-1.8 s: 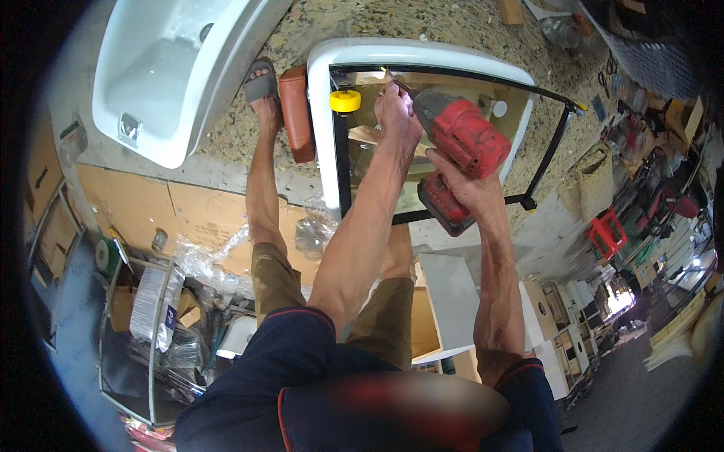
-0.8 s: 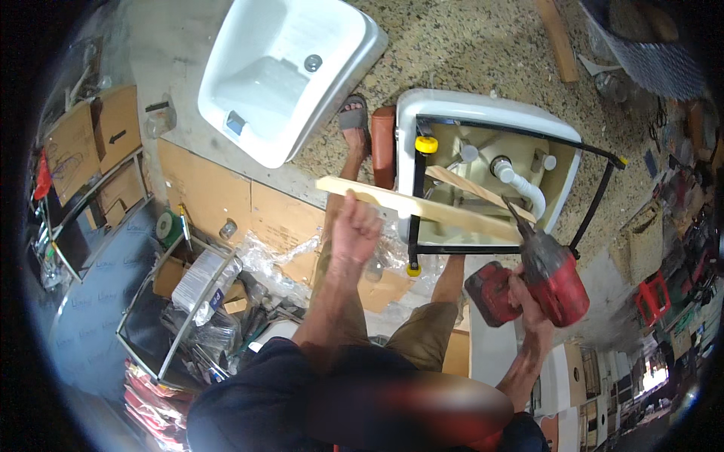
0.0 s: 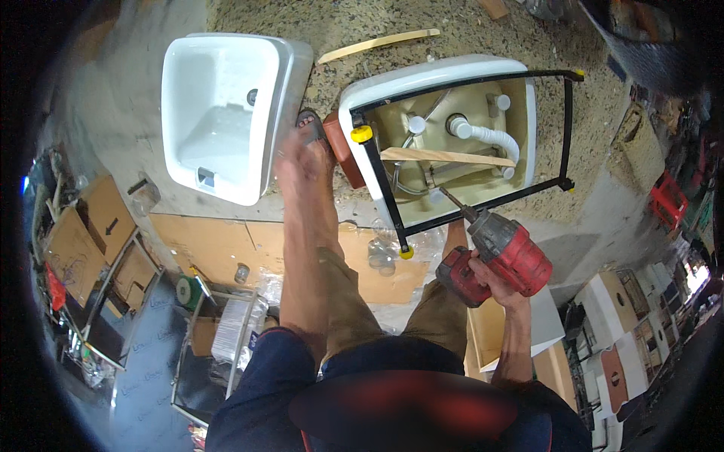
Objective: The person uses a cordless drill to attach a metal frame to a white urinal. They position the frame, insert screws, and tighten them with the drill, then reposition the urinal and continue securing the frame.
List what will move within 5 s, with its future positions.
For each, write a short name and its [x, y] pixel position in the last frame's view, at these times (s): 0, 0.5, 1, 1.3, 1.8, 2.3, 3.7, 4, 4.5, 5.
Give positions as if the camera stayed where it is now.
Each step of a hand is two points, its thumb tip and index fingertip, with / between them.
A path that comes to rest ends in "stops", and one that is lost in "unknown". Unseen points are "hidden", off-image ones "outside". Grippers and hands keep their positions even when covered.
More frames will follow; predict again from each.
red cordless drill: [505, 254] [541, 268] [521, 314] [412, 348] [351, 328] [359, 288] [368, 238] stops
black metal frame with yellow wheels: [473, 150] [463, 145] [470, 148] [470, 148] [470, 148] [470, 148] [470, 148] [470, 148] [435, 145] [476, 159]
white basin with brown cushion: [439, 141] [439, 141] [439, 141] [439, 141] [439, 141] [439, 141] [439, 141] [439, 141] [418, 135] [456, 153]
left hand: [302, 132]/[317, 133] [375, 91]/[385, 99] [430, 156]/[437, 166] [279, 194]/[288, 201] [230, 262]/[238, 263] [286, 251]/[292, 252] [269, 195]/[271, 188] [265, 208]/[267, 195] [355, 156]/[355, 146] [380, 194]/[384, 184]
right hand: [471, 264]/[476, 254] [497, 272]/[503, 263] [492, 298]/[494, 292] [398, 307]/[402, 297] [349, 301]/[358, 288] [355, 273]/[363, 270] [369, 221]/[378, 222] [413, 254]/[420, 254] [438, 215]/[446, 206] [477, 222]/[488, 215]

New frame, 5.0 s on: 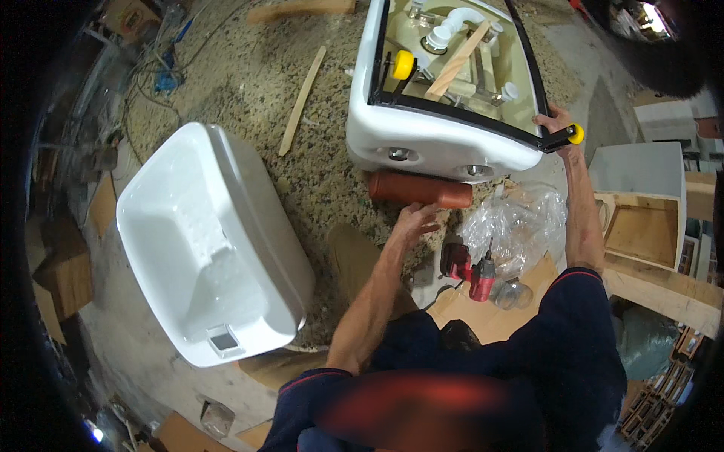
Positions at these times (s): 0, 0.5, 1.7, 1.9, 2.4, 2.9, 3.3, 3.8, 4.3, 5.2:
white basin with chrome spout: [213, 243] [213, 243] [212, 237] [204, 242] [218, 236] [173, 269] [201, 212] [196, 223] [218, 216] [219, 229]
pale wooden strip: [302, 99] [302, 99] [302, 99] [302, 99] [310, 78] [299, 107] hidden hidden hidden [309, 111]
left hand: [437, 206]/[432, 201] [191, 344]/[175, 343] [205, 327]/[206, 331] [199, 319]/[191, 323] [279, 185]/[225, 186] [161, 274]/[148, 249] [115, 343]/[105, 296] [119, 337]/[124, 316] [176, 278]/[188, 267] [203, 314]/[203, 311]
right hand: [538, 120]/[536, 109] [475, 216]/[466, 202] [307, 143]/[317, 141] [296, 134]/[312, 135] [307, 112]/[321, 114] [313, 152]/[323, 137] [294, 182]/[295, 190] [286, 169]/[285, 178] [272, 167]/[284, 165] [328, 156]/[337, 150]

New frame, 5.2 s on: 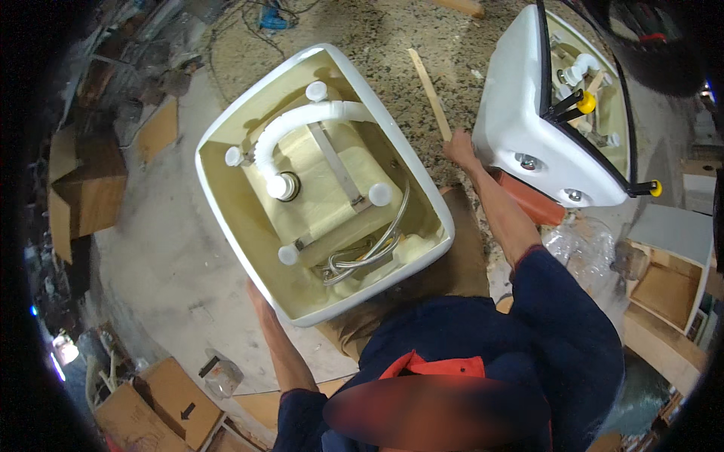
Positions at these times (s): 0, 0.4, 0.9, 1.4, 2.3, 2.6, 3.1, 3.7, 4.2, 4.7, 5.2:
black metal frame with yellow wheels: [588, 96] [588, 96] [588, 96] [588, 96] [588, 96] [588, 103] [596, 89] [517, 132] [315, 192] [311, 183] [309, 174]
pale wooden strip with grain: [593, 87] [593, 87] [593, 87] [589, 112] [441, 152] [441, 152] [441, 152] hidden hidden hidden hidden
left hand: [263, 269]/[261, 265] [236, 344]/[227, 337] [439, 260]/[439, 240] [463, 267]/[463, 250] [446, 134]/[435, 111] [531, 48]/[511, 46] [544, 65]/[528, 60] [387, 100]/[370, 100] [235, 269]/[223, 257] [246, 257]/[235, 248] [250, 254]/[239, 245]
right hand: [443, 144]/[451, 141] [434, 137]/[439, 139] [554, 139]/[552, 128] [592, 86]/[599, 92] [682, 172]/[678, 167] [626, 143]/[626, 143] [637, 146]/[636, 146] [626, 107]/[628, 94] [415, 144]/[418, 132] [401, 155]/[404, 144] [404, 150]/[407, 140]

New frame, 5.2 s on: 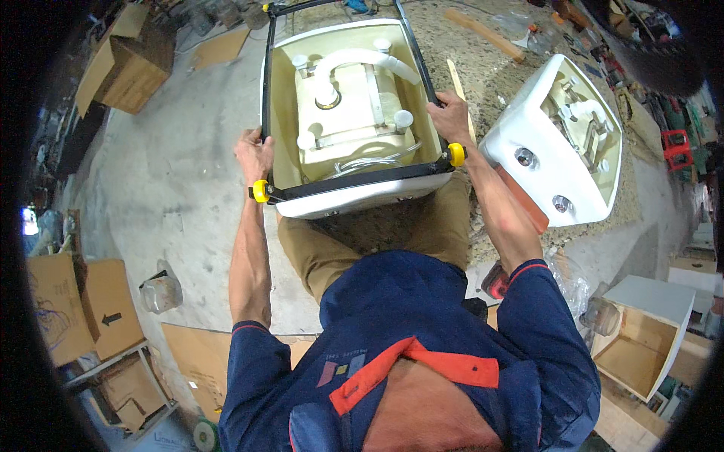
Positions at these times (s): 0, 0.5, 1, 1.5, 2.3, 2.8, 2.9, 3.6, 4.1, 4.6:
black metal frame with yellow wheels: [351, 96] [349, 96] [348, 103] [351, 118] [347, 119] [363, 127] [363, 127] [361, 121] [357, 125] [355, 121]
left hand: [269, 139]/[263, 129] [270, 140]/[262, 131] [269, 139]/[261, 132] [270, 135]/[261, 124] [273, 134]/[260, 123] [253, 179]/[255, 167] [342, 186]/[338, 163] [368, 200]/[363, 184] [372, 196]/[367, 177] [375, 189]/[370, 170]
right hand: [430, 104]/[434, 102] [431, 103]/[437, 102] [428, 102]/[433, 97] [424, 98]/[431, 91] [426, 97]/[435, 91] [459, 116]/[460, 116] [455, 126]/[455, 126] [457, 133]/[468, 128] [451, 107]/[457, 105] [419, 94]/[425, 87]

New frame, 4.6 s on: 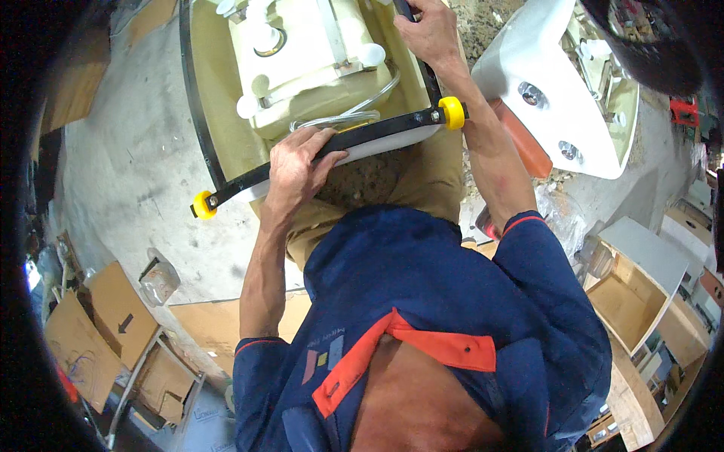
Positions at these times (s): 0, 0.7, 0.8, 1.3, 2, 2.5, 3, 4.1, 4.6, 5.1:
black metal frame with yellow wheels: [308, 62] [309, 69] [308, 70] [302, 74] [300, 38] stops
pale wooden strip: [445, 44] [445, 44] [445, 44] [445, 44] [445, 3] outside hidden [391, 7] [409, 45] [397, 48]
left hand: [343, 154]/[333, 131] [341, 154]/[333, 131] [341, 154]/[333, 131] [345, 155]/[338, 132] [342, 160]/[328, 137] [310, 89]/[305, 76] [460, 2]/outside [372, 3]/[373, 3] [363, 2]/outside outside
right hand: [392, 18]/[400, 8] [391, 16]/[401, 5] [391, 17]/[401, 5] [405, 16]/[415, 11] [448, 32]/[450, 35] [441, 52]/[449, 51] [483, 25]/[483, 8] [557, 170]/[557, 160] [544, 186]/[543, 177] [490, 219]/[487, 217]

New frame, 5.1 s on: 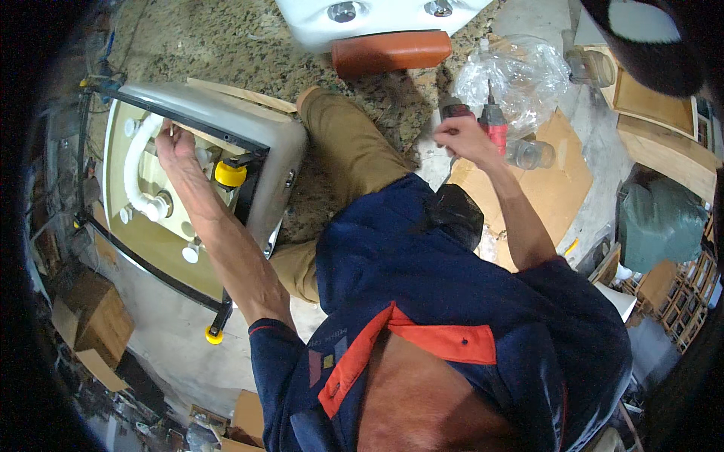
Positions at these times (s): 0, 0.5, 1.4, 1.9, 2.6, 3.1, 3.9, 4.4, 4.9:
pale wooden strip: [204, 136] [215, 123] [198, 107] [219, 105] [184, 98] [189, 96] [218, 109] [201, 115] [192, 112]
left hand: [169, 119]/[168, 112] [179, 109]/[178, 103] [166, 106]/[169, 107] [171, 99]/[177, 92] [174, 96]/[177, 85] [176, 95]/[178, 83] [171, 89]/[173, 87] stops
right hand: [437, 139]/[436, 138] [389, 119]/[386, 113] [495, 43]/[491, 44] [505, 67]/[506, 72] [501, 71]/[504, 76] [502, 74]/[505, 81] [503, 76]/[507, 83] [502, 78]/[504, 84] [498, 79]/[500, 86]

